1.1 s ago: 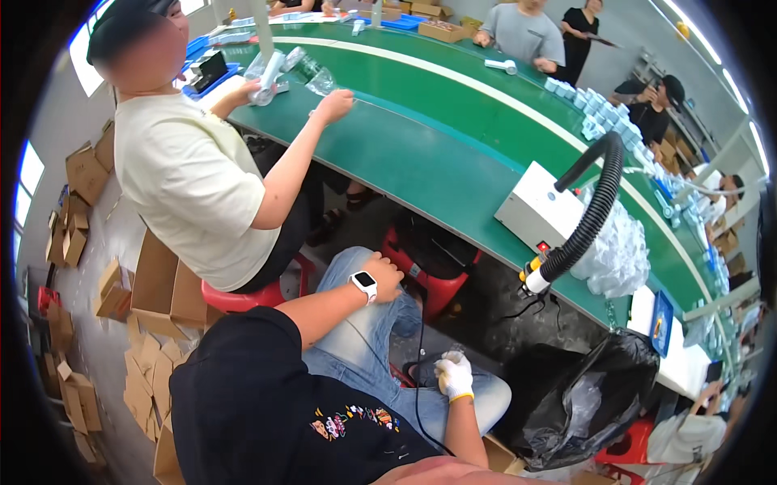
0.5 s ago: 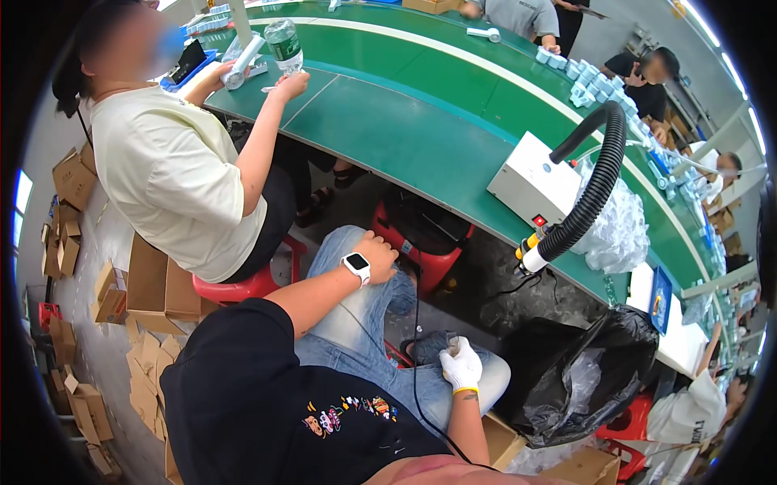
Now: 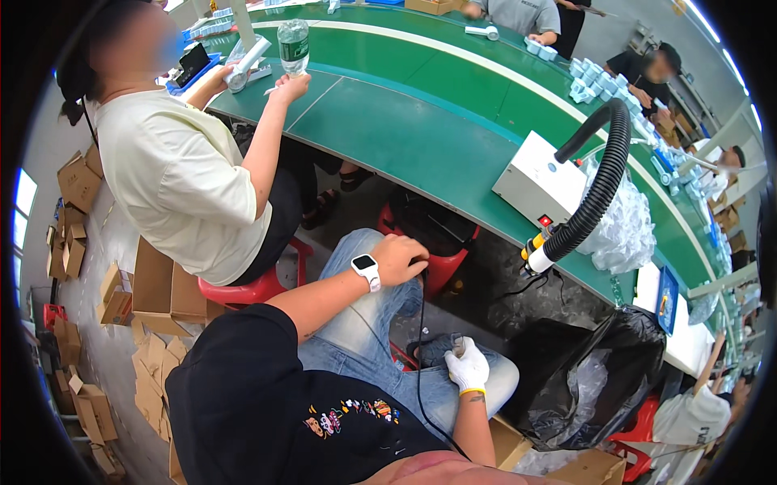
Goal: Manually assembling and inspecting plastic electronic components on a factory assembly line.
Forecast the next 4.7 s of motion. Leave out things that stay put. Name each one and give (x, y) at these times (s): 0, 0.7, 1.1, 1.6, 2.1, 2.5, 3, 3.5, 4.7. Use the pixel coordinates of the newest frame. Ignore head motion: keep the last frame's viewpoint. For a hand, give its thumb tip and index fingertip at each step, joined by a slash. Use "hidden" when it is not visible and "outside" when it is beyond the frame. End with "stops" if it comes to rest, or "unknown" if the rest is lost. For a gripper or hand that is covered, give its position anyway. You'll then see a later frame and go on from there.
small clear plastic part: (459, 347) (453, 351) (475, 358) (504, 364) (513, 367) (512, 369) (513, 367) (507, 361) (484, 347)
left hand: (422, 266)/(421, 258) (535, 200)/(544, 174) (533, 215)/(547, 181) (531, 216)/(544, 183) (387, 109)/(356, 88) (369, 120)/(344, 105) (379, 130)/(374, 119) (463, 286)/(467, 280) (409, 307)/(409, 292)
right hand: (449, 353)/(457, 343) (449, 358)/(458, 349) (465, 361)/(474, 353) (496, 370)/(508, 365) (501, 366)/(513, 362) (502, 370)/(512, 364) (501, 366)/(513, 359) (499, 364)/(512, 359) (464, 360)/(475, 348)

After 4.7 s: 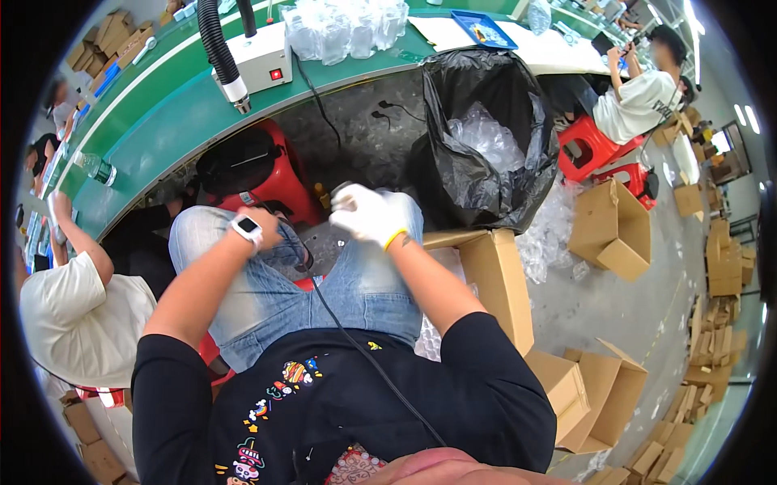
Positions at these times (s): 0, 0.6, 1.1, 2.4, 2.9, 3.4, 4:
small clear plastic part: (340, 195) (276, 264) (347, 175) (401, 173) (400, 172) (410, 171) (410, 172)
left hand: (272, 234)/(265, 226) (314, 242)/(317, 231) (275, 192)/(272, 174) (240, 110)/(231, 101) (245, 85)/(223, 76) (245, 92)/(220, 80) (242, 111)/(219, 91)
right hand: (336, 219)/(338, 203) (276, 259)/(264, 239) (333, 186)/(339, 170) (392, 183)/(401, 179) (396, 182)/(403, 178) stops

